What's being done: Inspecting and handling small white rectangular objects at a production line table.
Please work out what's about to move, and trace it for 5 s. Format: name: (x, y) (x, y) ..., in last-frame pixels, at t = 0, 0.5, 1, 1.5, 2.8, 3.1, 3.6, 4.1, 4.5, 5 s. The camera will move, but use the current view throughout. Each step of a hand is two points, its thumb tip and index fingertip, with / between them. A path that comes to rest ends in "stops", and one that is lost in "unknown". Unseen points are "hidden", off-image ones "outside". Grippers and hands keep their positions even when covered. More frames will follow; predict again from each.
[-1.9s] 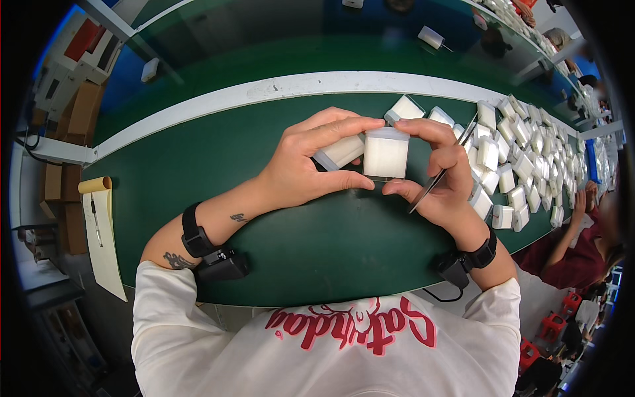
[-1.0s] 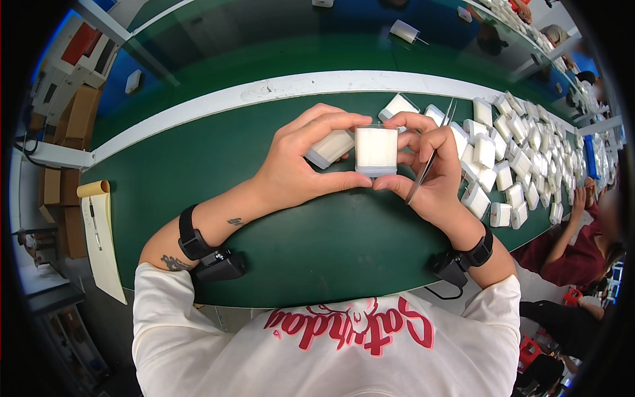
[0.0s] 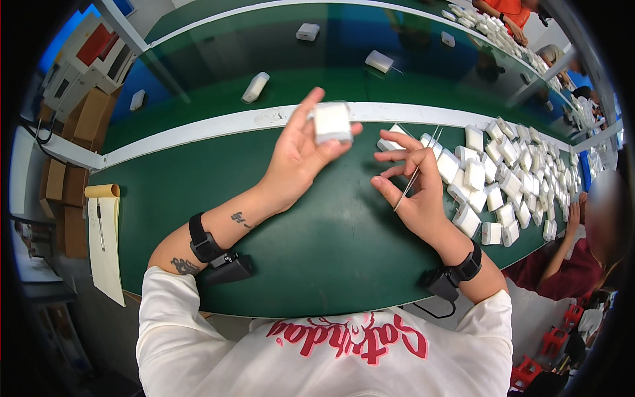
metal tweezers: (417, 171) (417, 178) (409, 178) (422, 178) (412, 168) (405, 172) (406, 171) (396, 174) (413, 175) (419, 179)
white charger block: (332, 122) (370, 166) (365, 173) (371, 172) (215, 82) stops
white charger block: (308, 32) (308, 32) (308, 32) (308, 32) (249, 37) (276, 40) (350, 98) (346, 107) stops
white charger block: (379, 62) (379, 62) (379, 62) (379, 62) (379, 62) (303, 50) (348, 140) (358, 178) (363, 165) (365, 168)
left hand: (337, 142)/(321, 88) (361, 194)/(363, 141) (362, 203)/(364, 146) (363, 199)/(366, 146) (264, 37)/(246, 29) (303, 61)/(285, 50) (332, 116)/(329, 111) (346, 144)/(343, 151) (360, 197)/(361, 133) (357, 198)/(360, 141)
right hand: (373, 182)/(403, 169) (367, 193)/(406, 180) (364, 198)/(397, 176) (385, 189)/(413, 170) (380, 168)/(399, 168) (375, 172)/(393, 171) (377, 172)/(394, 171) (357, 201)/(385, 176) (368, 193)/(401, 173) (370, 196)/(408, 177)

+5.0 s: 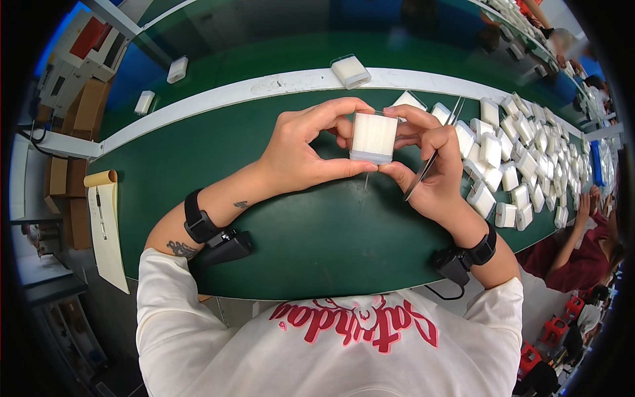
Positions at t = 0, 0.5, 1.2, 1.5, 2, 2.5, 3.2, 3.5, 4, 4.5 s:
metal tweezers: (434, 152) (431, 146) (436, 152) (440, 149) (429, 148) (421, 148) (433, 148) (429, 150) (425, 165) (416, 162)
white charger block: (350, 71) (350, 71) (350, 71) (350, 71) (350, 71) (347, 70) (404, 110) (384, 119) (376, 114) (246, 32)
white charger block: (374, 137) (383, 149) (375, 145) (373, 140) (311, 44) (163, 71) stops
left hand: (364, 171)/(367, 109) (373, 173)/(383, 113) (360, 123)/(385, 131) (349, 111)/(383, 127) (266, 44)/(328, 56) (344, 125)/(357, 89) (355, 161)/(391, 136) (359, 156)/(369, 106) (359, 130)/(350, 97) (295, 6)/outside
right hand: (379, 170)/(422, 150) (386, 145)/(421, 140) (401, 136)/(422, 143) (407, 135)/(426, 144) (394, 140)/(414, 147) (388, 143)/(407, 147) (398, 140)/(417, 141) (390, 146)/(412, 147) (385, 162)/(415, 169) (382, 157)/(405, 163)

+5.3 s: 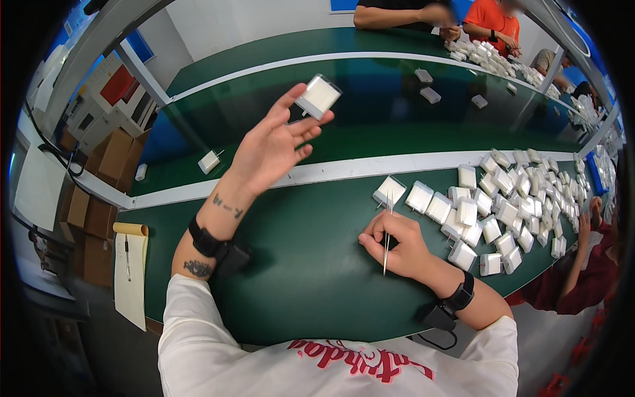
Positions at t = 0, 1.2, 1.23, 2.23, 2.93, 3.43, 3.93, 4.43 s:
metal tweezers: (387, 234) (413, 228) (412, 228) (413, 229) (413, 228) (391, 217) (381, 221) (379, 222)
white charger block: (319, 96) (372, 218) (372, 219) (364, 220) (368, 224) (326, 159) (247, 126) (247, 126)
white charger block: (430, 95) (430, 95) (430, 95) (430, 95) (430, 95) (430, 95) (356, 96) (381, 141)
left hand: (283, 114)/(302, 90) (354, 227)/(347, 232) (353, 225)/(347, 233) (358, 237)/(341, 204) (357, 240)/(362, 198) (310, 158)/(310, 145) (357, 108)/(340, 91) (366, 163)/(369, 120)
right hand: (361, 239)/(379, 241) (364, 240)/(399, 229) (364, 241)/(399, 229) (365, 249)/(402, 228) (371, 235)/(402, 228) (362, 228)/(383, 217) (360, 234)/(375, 221) (358, 236)/(372, 223)

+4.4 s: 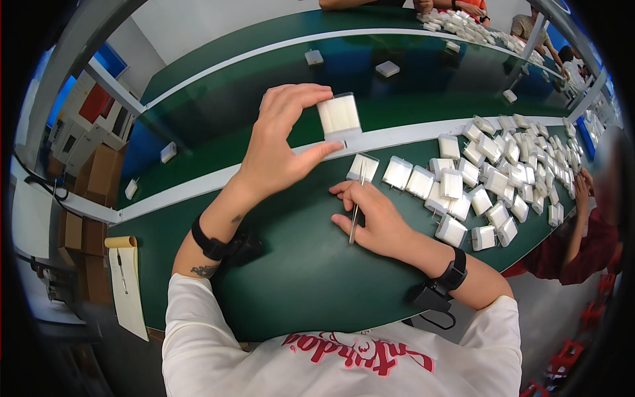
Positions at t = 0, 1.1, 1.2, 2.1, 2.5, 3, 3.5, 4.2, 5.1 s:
metal tweezers: (357, 203) (402, 203) (402, 204) (393, 199) (385, 204) (370, 195) (356, 203) (372, 207) (377, 192)
white charger block: (339, 117) (349, 187) (349, 188) (364, 176) (365, 181) (292, 122) (252, 134) stops
white charger block: (314, 58) (314, 58) (314, 58) (314, 58) (314, 58) (314, 58) (262, 70) hidden hidden
white charger block: (387, 68) (387, 68) (387, 68) (387, 68) (387, 68) (387, 68) (387, 68) (387, 68) (320, 161)
left hand: (333, 144)/(329, 97) (333, 204)/(353, 160) (332, 203)/(352, 161) (342, 204)/(355, 152) (351, 213)/(363, 156) (295, 125)/(288, 92) (276, 76)/(264, 70) (384, 114)/(381, 93) (308, 143)/(327, 136)
right hand: (337, 220)/(350, 205) (349, 217)/(390, 196) (348, 217)/(389, 195) (368, 202)/(382, 188) (367, 210)/(366, 195) (349, 203)/(363, 196) (341, 212)/(351, 208) (349, 207)/(361, 209) (344, 206)/(362, 186)

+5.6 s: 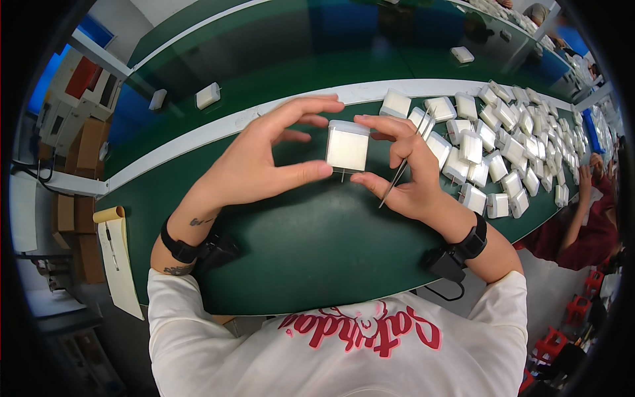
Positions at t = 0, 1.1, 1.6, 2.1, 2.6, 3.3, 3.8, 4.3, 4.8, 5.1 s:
metal tweezers: (405, 161) (406, 166) (407, 169) (386, 152) (405, 146) (397, 151) (399, 150) (393, 157) (390, 154) (387, 156)
white charger block: (347, 147) (339, 162) (345, 160) (268, 76) (151, 119) stops
white charger block: (461, 55) (461, 55) (461, 55) (461, 55) (418, 49) (347, 27) (335, 56) (310, 144) (288, 90) (268, 74)
left hand: (325, 170)/(337, 108) (335, 195)/(338, 130) (340, 187)/(338, 132) (268, 94)/(239, 54) (408, 62)/(413, 37) (289, 64)/(326, 4) (297, 74)/(334, 4) (336, 97)/(344, 73) (284, 114)/(288, 85) (325, 24)/(305, 9)
right hand: (354, 177)/(393, 161) (355, 186)/(391, 164) (355, 180)/(392, 167) (354, 161)/(376, 149) (372, 142)/(393, 141) (370, 146)/(389, 147) (371, 151)/(388, 150) (367, 153)/(384, 152) (364, 154)/(381, 152) (362, 159)/(378, 158)

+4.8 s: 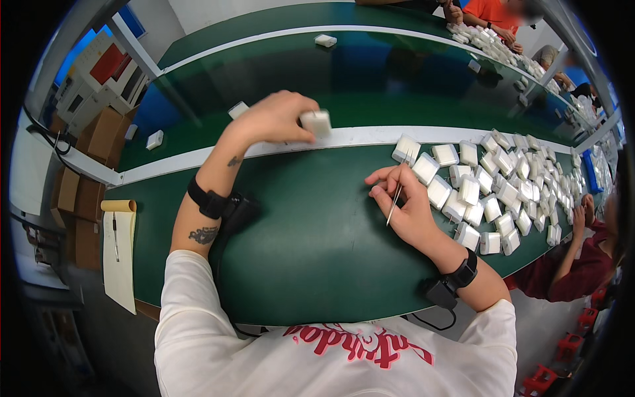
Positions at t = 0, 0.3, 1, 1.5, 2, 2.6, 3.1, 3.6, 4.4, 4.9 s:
metal tweezers: (398, 192) (395, 193) (378, 198) (380, 196) (389, 197) (427, 197) (429, 203) (430, 201) (418, 194) (428, 196)
white charger block: (316, 124) (301, 107) (266, 68) stops
white charger block: (325, 41) (325, 41) (315, 40) (374, 55) (292, 91) (367, 159) (390, 182) (394, 181) (391, 184) (396, 178)
left hand: (308, 145)/(314, 119) (352, 65)/(335, 47) (316, 51)/(309, 48) (357, 68)/(357, 47) (343, 145)/(342, 56) (359, 193)/(381, 129) (369, 207)/(387, 157) (370, 210)/(385, 155) (365, 206)/(398, 157) (365, 198)/(382, 152)
right hand: (375, 190)/(391, 190) (373, 194)/(387, 194) (360, 206)/(371, 202) (363, 205)/(373, 201) (369, 203)/(382, 200) (379, 208)/(419, 188) (378, 208)/(419, 201) (380, 205)/(420, 201) (377, 203)/(411, 187) (377, 207)/(420, 188)

